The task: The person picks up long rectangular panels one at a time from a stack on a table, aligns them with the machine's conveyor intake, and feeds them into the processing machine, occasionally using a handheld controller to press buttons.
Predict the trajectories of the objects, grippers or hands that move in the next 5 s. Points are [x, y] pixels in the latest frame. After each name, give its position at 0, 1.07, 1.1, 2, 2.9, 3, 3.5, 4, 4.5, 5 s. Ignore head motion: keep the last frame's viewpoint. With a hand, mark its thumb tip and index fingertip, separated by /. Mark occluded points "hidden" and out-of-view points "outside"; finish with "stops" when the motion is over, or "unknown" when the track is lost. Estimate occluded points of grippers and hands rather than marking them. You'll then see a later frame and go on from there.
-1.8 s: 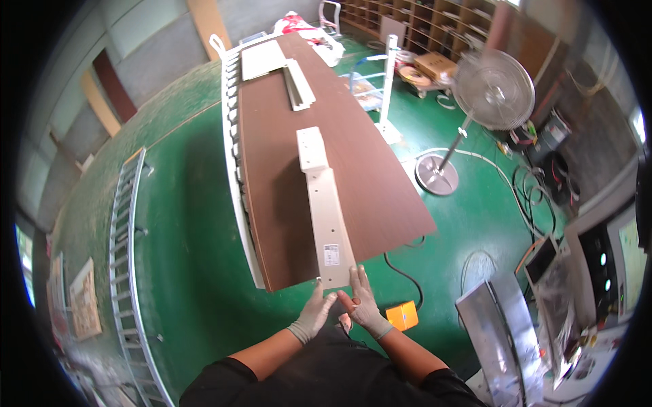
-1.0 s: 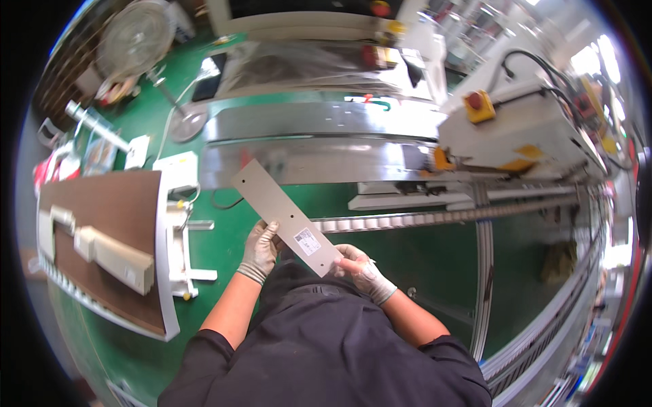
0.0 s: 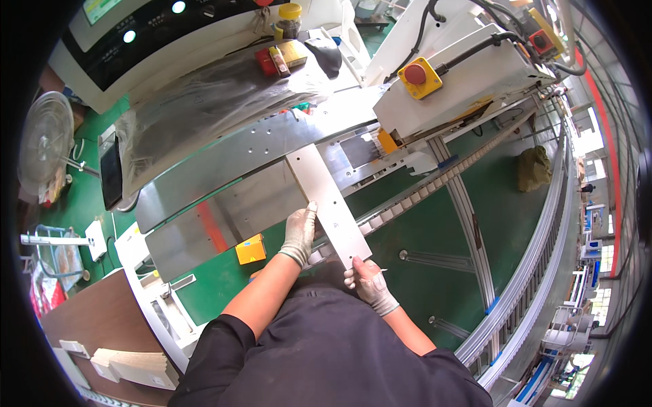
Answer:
long beige panel with label: [328, 206] [430, 164] [431, 163] hidden hidden hidden hidden hidden hidden hidden
long beige panel with label: [140, 372] [140, 372] [140, 372] [140, 372] [161, 384] [163, 380] [227, 289] [349, 211] [375, 188] [424, 174]
left hand: [312, 203]/[318, 219] [417, 147]/[419, 160] [416, 151]/[416, 161] [191, 380]/[193, 363] [201, 368]/[210, 363] [205, 357]/[212, 353] [248, 291]/[254, 277] [329, 204]/[327, 211] [350, 181]/[355, 197] [398, 159]/[399, 168]
right hand: [356, 257]/[349, 270] [445, 198]/[439, 195] [444, 198]/[439, 195] [276, 255]/[274, 250] [242, 270]/[240, 267] [239, 286]/[236, 281] [302, 278]/[289, 268] [374, 263]/[363, 254] [392, 233]/[378, 232] [440, 205]/[429, 203]

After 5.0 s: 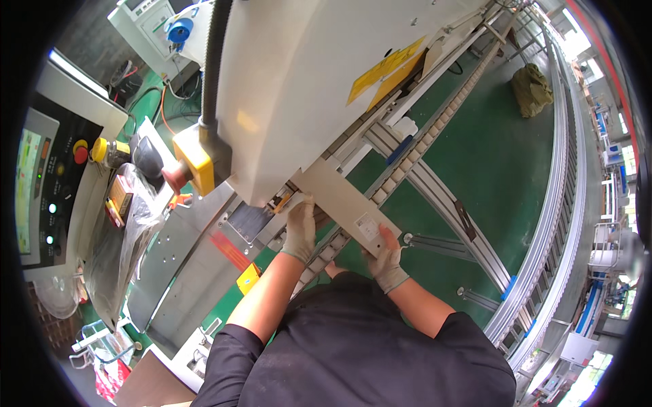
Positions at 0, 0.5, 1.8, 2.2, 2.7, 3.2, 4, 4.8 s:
long beige panel with label: [344, 203] [391, 155] hidden hidden hidden hidden hidden hidden
long beige panel with label: outside outside outside outside [184, 378] [258, 302] [303, 230] [396, 155]
left hand: [309, 193]/[322, 196] [324, 241]/[320, 229] [214, 406]/[215, 403] [215, 403]/[216, 398] [197, 367]/[201, 353] [250, 291]/[257, 285] [277, 224]/[293, 230] [302, 253]/[301, 248]
right hand: [386, 225]/[375, 223] [381, 216]/[376, 210] [225, 342]/[222, 331] [216, 355]/[216, 349] [222, 357]/[223, 345] [327, 318]/[318, 304] [360, 254]/[346, 249] [366, 227]/[362, 214]

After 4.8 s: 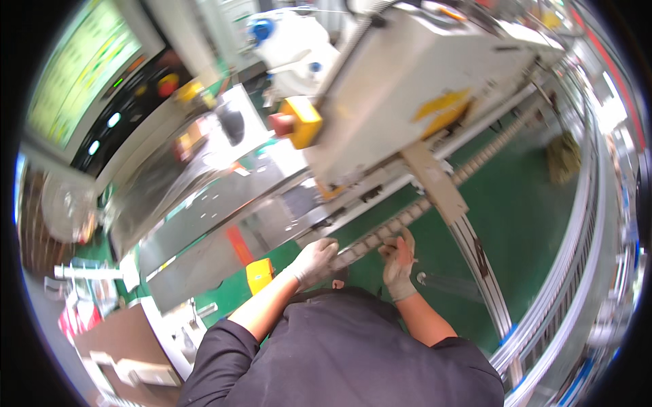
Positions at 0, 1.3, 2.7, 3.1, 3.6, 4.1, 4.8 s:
long beige panel with label: [151, 374] [165, 382] [269, 259] [302, 236] [295, 240] [299, 229] [389, 198]
left hand: [334, 247]/[332, 245] [193, 375]/[200, 371] [279, 244]/[287, 255] [290, 241]/[303, 250] [293, 240]/[302, 250] [305, 234]/[314, 244] [370, 188]/[379, 197]
right hand: [396, 237]/[394, 227] [222, 321]/[222, 311] [330, 300]/[318, 292] [354, 287]/[343, 284] [353, 293]/[352, 284] [353, 276]/[356, 279] [418, 229]/[416, 234]

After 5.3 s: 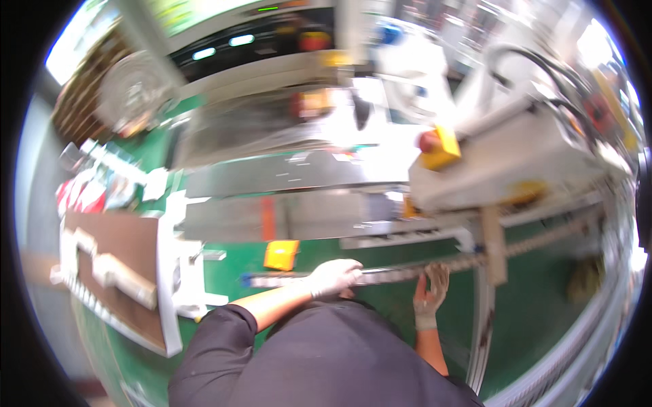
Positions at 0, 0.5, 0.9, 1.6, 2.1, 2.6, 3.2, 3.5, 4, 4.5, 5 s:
long beige panel with label: [132, 285] [132, 285] [137, 282] [139, 281] [230, 264] [327, 253] [407, 227] [458, 243] [511, 256] stops
left hand: [358, 274]/[359, 266] [178, 295]/[189, 293] [159, 294]/[167, 295] [183, 281]/[188, 272] [270, 265]/[283, 259] [331, 242]/[331, 251] [387, 235]/[375, 253] [418, 231]/[413, 246] [434, 243]/[429, 246] [239, 241]/[238, 242] [160, 297]/[166, 296]
right hand: [421, 277]/[429, 268] [284, 276]/[294, 270] [267, 270]/[276, 267] [256, 270]/[261, 258] [311, 318]/[318, 308] [348, 301]/[347, 302] [407, 291]/[403, 295] [444, 282]/[437, 288] [476, 288]/[464, 279] [454, 276]/[458, 266] [310, 258]/[319, 254]

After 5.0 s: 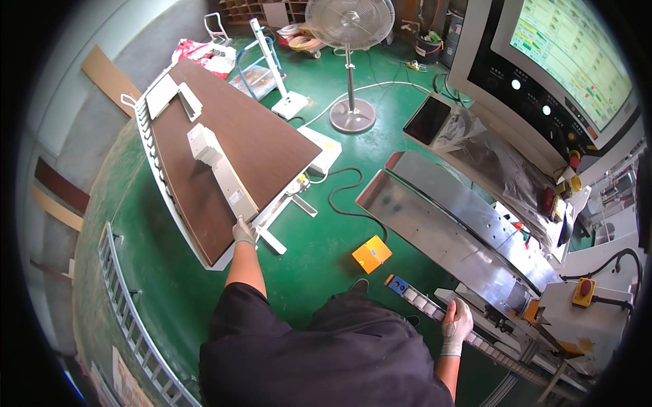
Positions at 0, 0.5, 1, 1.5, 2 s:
long beige panel with label: [233, 189] [247, 215] [342, 213] [444, 274] [494, 323]
left hand: [241, 217]/[247, 220] [267, 238]/[271, 239] [370, 269]/[376, 260] [398, 234]/[408, 238] [479, 309]/[470, 313]
right hand: [453, 301]/[455, 300] [426, 287]/[427, 286] [379, 275]/[379, 254] [438, 331]/[435, 315] [444, 362]/[436, 360]

